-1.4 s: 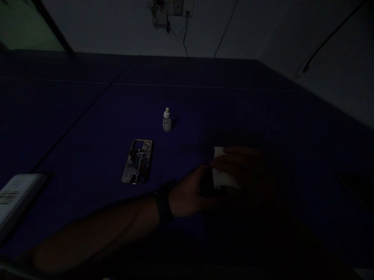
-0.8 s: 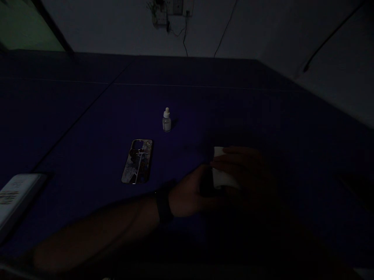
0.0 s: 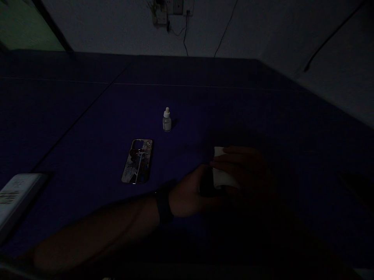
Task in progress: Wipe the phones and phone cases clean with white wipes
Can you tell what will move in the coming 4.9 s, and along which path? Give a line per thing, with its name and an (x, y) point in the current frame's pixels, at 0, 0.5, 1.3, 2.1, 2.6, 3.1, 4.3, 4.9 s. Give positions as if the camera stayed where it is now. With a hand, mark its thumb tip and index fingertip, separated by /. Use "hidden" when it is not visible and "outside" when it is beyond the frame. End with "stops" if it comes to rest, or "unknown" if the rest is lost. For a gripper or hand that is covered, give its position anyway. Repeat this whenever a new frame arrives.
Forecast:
white wipe: (224, 171) (224, 171) (223, 171) (220, 172) (217, 172) (221, 171) (215, 174) (216, 160)
blue-gray smartphone: (213, 185) (213, 185) (213, 185) (204, 182) (201, 181) (202, 180) (209, 172) (204, 182)
left hand: (234, 207)/(227, 168) (233, 208)/(227, 168) (233, 207)/(227, 168) (229, 207)/(224, 170) (228, 202)/(219, 166) (225, 196)/(218, 165) (224, 187)/(218, 160) (227, 190)/(218, 166)
right hand: (225, 182)/(212, 165) (224, 181)/(211, 165) (225, 182)/(212, 165) (220, 191)/(208, 172) (221, 195)/(205, 168) (225, 196)/(207, 170) (227, 204)/(204, 175) (225, 184)/(210, 158)

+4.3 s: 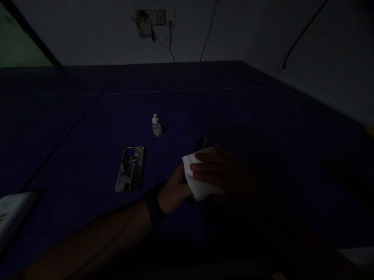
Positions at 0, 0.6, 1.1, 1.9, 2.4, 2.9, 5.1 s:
white wipe: (200, 174) (200, 161) (198, 172) (187, 172) (189, 184) (195, 181) (188, 186)
blue-gray smartphone: (198, 173) (194, 183) (191, 172) (184, 163) (186, 162) (188, 165) (184, 175)
left hand: (212, 186)/(207, 161) (214, 188)/(207, 166) (177, 150)/(202, 154) (173, 152)/(193, 151) (174, 151)/(193, 154) (174, 151)/(194, 152) (186, 160)/(201, 160)
right hand: (212, 202)/(191, 177) (210, 183)/(194, 160) (212, 195)/(190, 168) (202, 194)/(183, 169) (209, 207)/(182, 183) (210, 204)/(186, 183) (201, 204)/(180, 180)

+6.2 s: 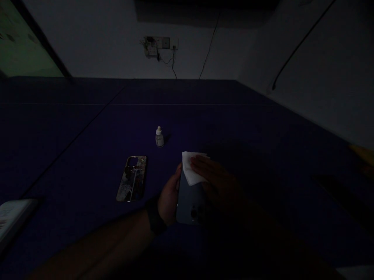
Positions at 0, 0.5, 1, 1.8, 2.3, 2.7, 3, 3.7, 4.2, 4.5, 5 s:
white wipe: (193, 167) (189, 194) (185, 190) (183, 195) (190, 202) (191, 198) (179, 200) (184, 196) (178, 197) (185, 197) (179, 198)
blue-gray smartphone: (191, 191) (181, 180) stops
left hand: (182, 163)/(196, 162) (172, 159)/(187, 162) (171, 161)/(184, 162) (173, 160)/(188, 162) (171, 161)/(187, 163) (171, 161)/(186, 163) (174, 162)/(192, 167) unknown
right hand: (202, 181)/(189, 165) (197, 212)/(182, 197) (197, 206)/(182, 193) (197, 213)/(181, 198) (200, 218)/(186, 205) (200, 213)/(187, 202) (189, 214)/(174, 200) (192, 211)/(178, 198) (190, 212)/(172, 199) (193, 212)/(178, 200) (189, 212)/(173, 199)

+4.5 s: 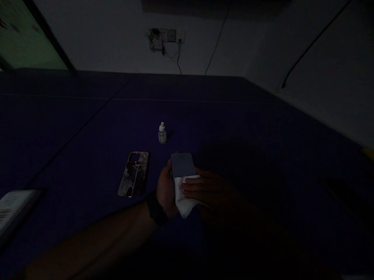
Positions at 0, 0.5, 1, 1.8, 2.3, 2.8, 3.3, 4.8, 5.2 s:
white wipe: (187, 195) (181, 196) (180, 200) (178, 197) (183, 210) (182, 197) (186, 196) (187, 196) (183, 185)
right hand: (195, 211)/(179, 198) (190, 210)/(175, 197) (190, 216)/(174, 202) (187, 210)/(171, 195) (192, 218)/(176, 212) (192, 204)/(181, 196) (196, 201)/(184, 194) (196, 199)/(183, 191) (192, 195)/(177, 181)

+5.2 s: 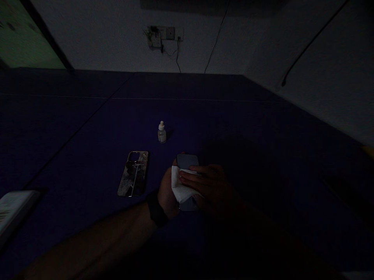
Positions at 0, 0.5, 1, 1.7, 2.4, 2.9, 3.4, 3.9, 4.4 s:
white wipe: (183, 184) (185, 182) (183, 183) (182, 185) (186, 193) (191, 174) (190, 179) (186, 179) (186, 179)
left hand: (181, 161)/(186, 169) (180, 161)/(187, 168) (179, 161)/(186, 169) (181, 160)/(188, 169) (182, 159)/(190, 164) (183, 160)/(191, 159) (183, 160)/(190, 160) (182, 160)/(191, 165) (183, 160)/(192, 165)
right hand: (193, 194)/(178, 180) (195, 191)/(181, 180) (193, 195)/(179, 180) (194, 195)/(179, 182) (194, 200)/(182, 189) (201, 183)/(190, 174) (201, 187)/(190, 178) (198, 191)/(183, 177) (199, 190)/(184, 176)

